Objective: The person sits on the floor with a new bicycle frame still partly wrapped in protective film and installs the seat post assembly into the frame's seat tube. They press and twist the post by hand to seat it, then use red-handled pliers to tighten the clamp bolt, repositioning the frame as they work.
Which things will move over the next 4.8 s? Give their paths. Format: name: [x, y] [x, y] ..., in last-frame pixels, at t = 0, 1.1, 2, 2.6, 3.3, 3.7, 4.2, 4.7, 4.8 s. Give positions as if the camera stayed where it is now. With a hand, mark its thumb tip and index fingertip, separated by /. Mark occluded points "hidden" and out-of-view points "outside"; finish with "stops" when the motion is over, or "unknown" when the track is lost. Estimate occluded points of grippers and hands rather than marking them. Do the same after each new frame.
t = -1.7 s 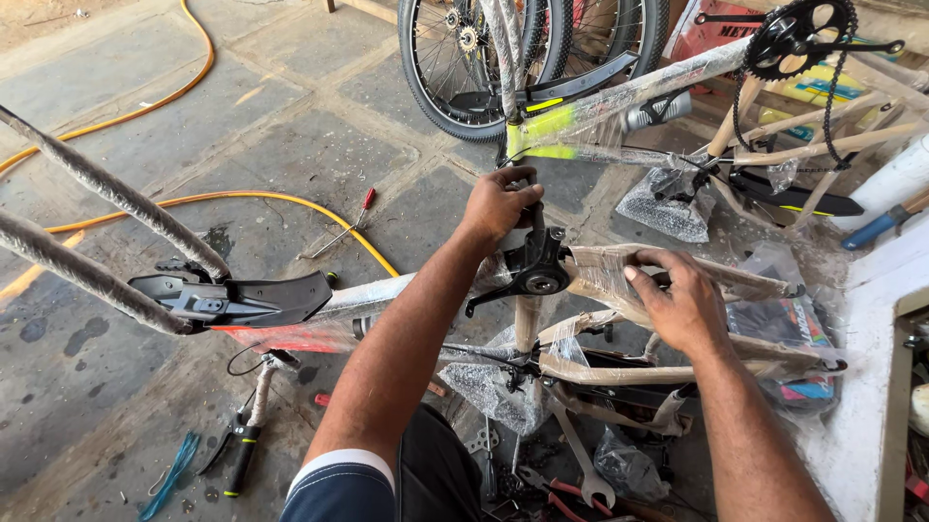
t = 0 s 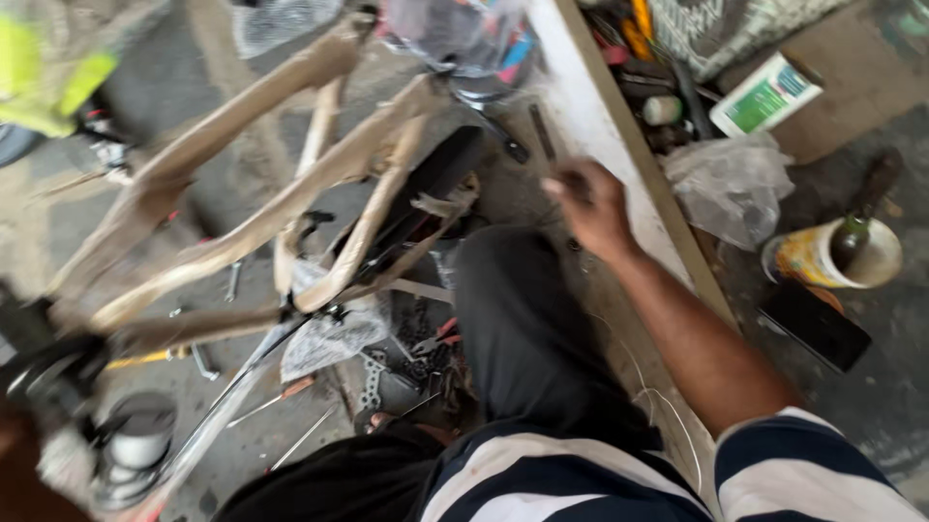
bicycle frame wrapped in film: hidden [106, 345] [153, 414] [180, 489] [179, 499] stops
threaded metal bearing cup: hidden [580, 211] [206, 182] [177, 288] [210, 360] [219, 349] [201, 363] [208, 358] [220, 345]
right hand: [546, 187]/[553, 176] [555, 209]/[563, 185] [244, 163]/[174, 154] [168, 274]/[145, 282] [211, 355]/[148, 340] [218, 351]/[158, 317] [212, 358]/[175, 352] [218, 354]/[208, 361] [224, 348]/[223, 350]

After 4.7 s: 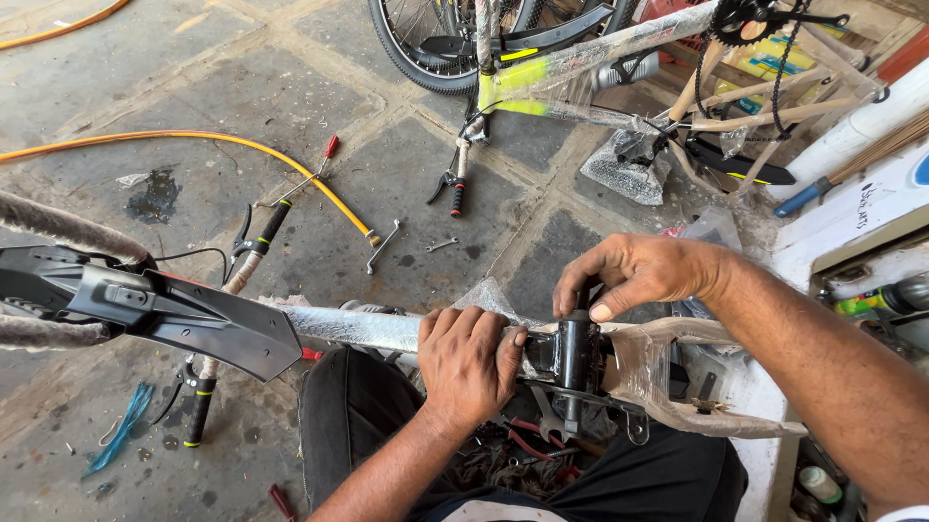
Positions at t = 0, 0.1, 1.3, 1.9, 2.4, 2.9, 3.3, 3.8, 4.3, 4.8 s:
right hand: [593, 321]/[565, 314] [587, 320]/[563, 315] [584, 314]/[559, 303] [580, 321]/[559, 317] [569, 316]/[557, 319] [580, 319]/[558, 317] [578, 322]/[556, 318] [564, 318]/[557, 320] [564, 313]/[558, 316] [578, 320]/[557, 319]

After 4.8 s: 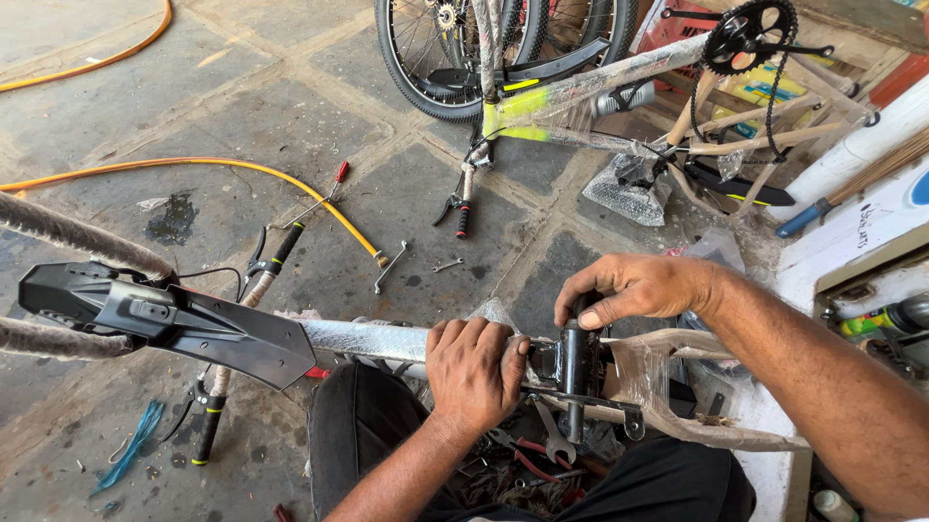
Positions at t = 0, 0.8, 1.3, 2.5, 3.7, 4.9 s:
right hand: [581, 328]/[561, 329] [568, 324]/[568, 330] [572, 328]/[566, 330] [557, 324]/[570, 330] [581, 328]/[562, 326] [573, 325]/[563, 329]

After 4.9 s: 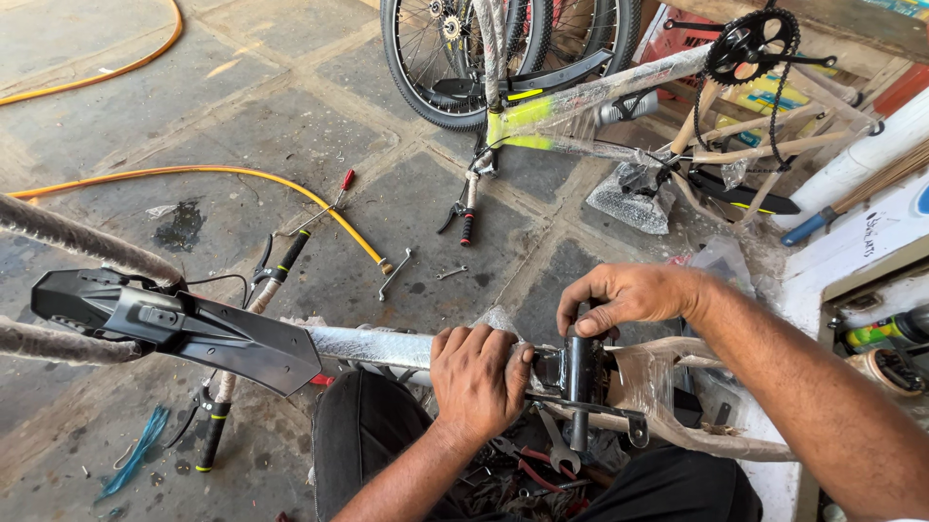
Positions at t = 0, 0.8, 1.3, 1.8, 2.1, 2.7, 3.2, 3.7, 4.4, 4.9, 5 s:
bicycle frame wrapped in film: [486, 360] [488, 359] [484, 359] [490, 367] [500, 379] [500, 398] [505, 392] [502, 393] stops
threaded metal bearing cup: [581, 332] [580, 333] [582, 328] [577, 327] [581, 345] [589, 374] [592, 373] [589, 372] [587, 367] stops
thin metal lock ring: hidden hidden hidden [605, 325] [611, 320] [628, 333] stops
left hand: [529, 351]/[510, 346] [528, 350]/[510, 346] [529, 345]/[510, 343] [580, 317]/[558, 294] [582, 340]/[589, 313] [601, 375]/[613, 346] [598, 377]/[617, 378] [611, 381]/[606, 383] [614, 378]/[598, 380] [608, 370]/[586, 371] [612, 372]/[578, 369]
right hand: [577, 333]/[567, 337] [576, 330]/[570, 336] [580, 326]/[558, 318] [596, 308]/[577, 267] [620, 304]/[607, 259] [639, 310]/[623, 276] [646, 305]/[630, 273] [644, 305]/[627, 275] stops

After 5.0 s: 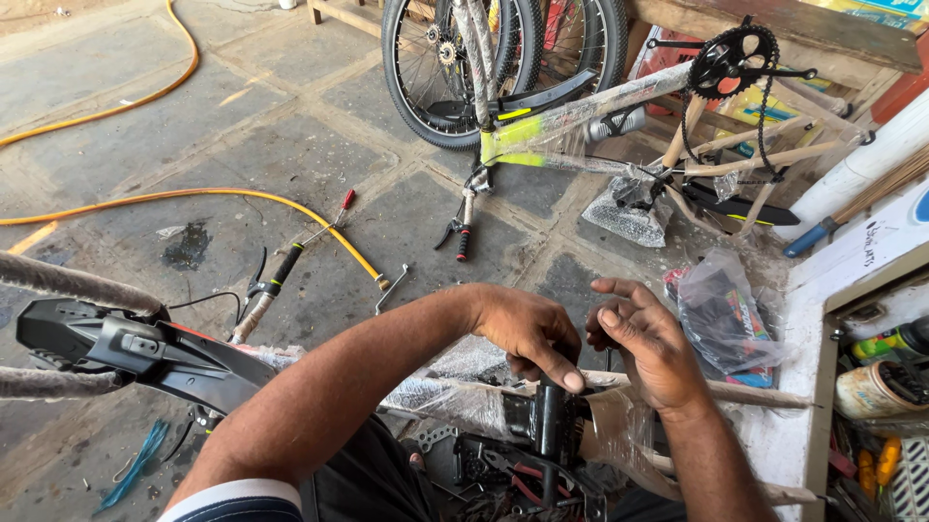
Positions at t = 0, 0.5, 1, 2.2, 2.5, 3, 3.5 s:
bicycle frame wrapped in film: [464, 406] [463, 405] [463, 408] [464, 409] [465, 411] [464, 416] [466, 425]
left hand: [578, 387]/[550, 385] [559, 385]/[581, 388] [584, 395]/[544, 386] [550, 388]/[583, 386] [577, 381]/[586, 356] [566, 384]/[576, 345] [563, 386]/[573, 349]
right hand: [609, 314]/[598, 286] [608, 316]/[596, 288] [609, 317]/[595, 290] [606, 317]/[593, 293] [605, 319]/[592, 293] [606, 317]/[592, 294] [601, 329]/[586, 305]

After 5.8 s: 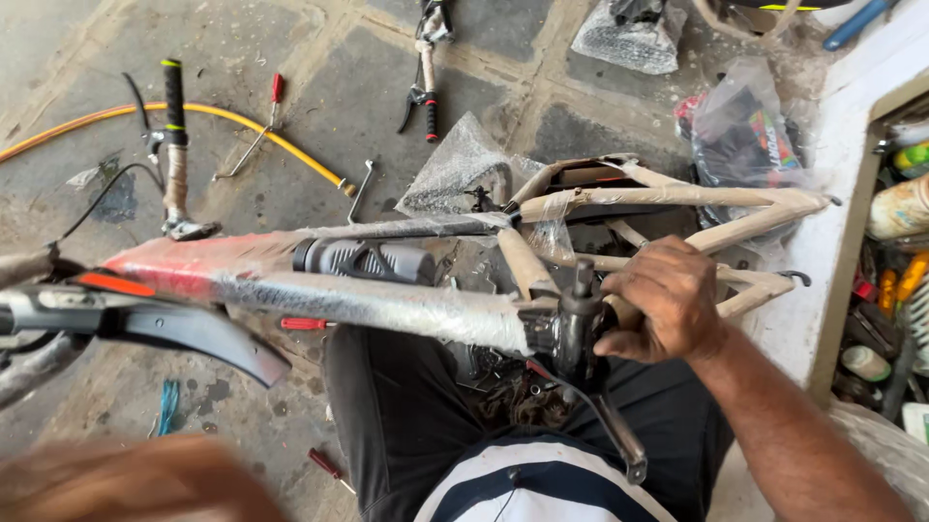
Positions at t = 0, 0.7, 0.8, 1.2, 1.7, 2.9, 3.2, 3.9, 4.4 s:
bicycle frame wrapped in film: [450, 304] [464, 330] stops
left hand: [252, 411]/[165, 407] [483, 326]/[452, 303] stops
right hand: [591, 349]/[614, 290] [594, 340]/[606, 308] [583, 342]/[596, 314] [596, 343]/[602, 317] [612, 334]/[606, 308] [603, 347]/[572, 322] [607, 345]/[580, 317] [617, 347]/[578, 325] [588, 340]/[598, 319]

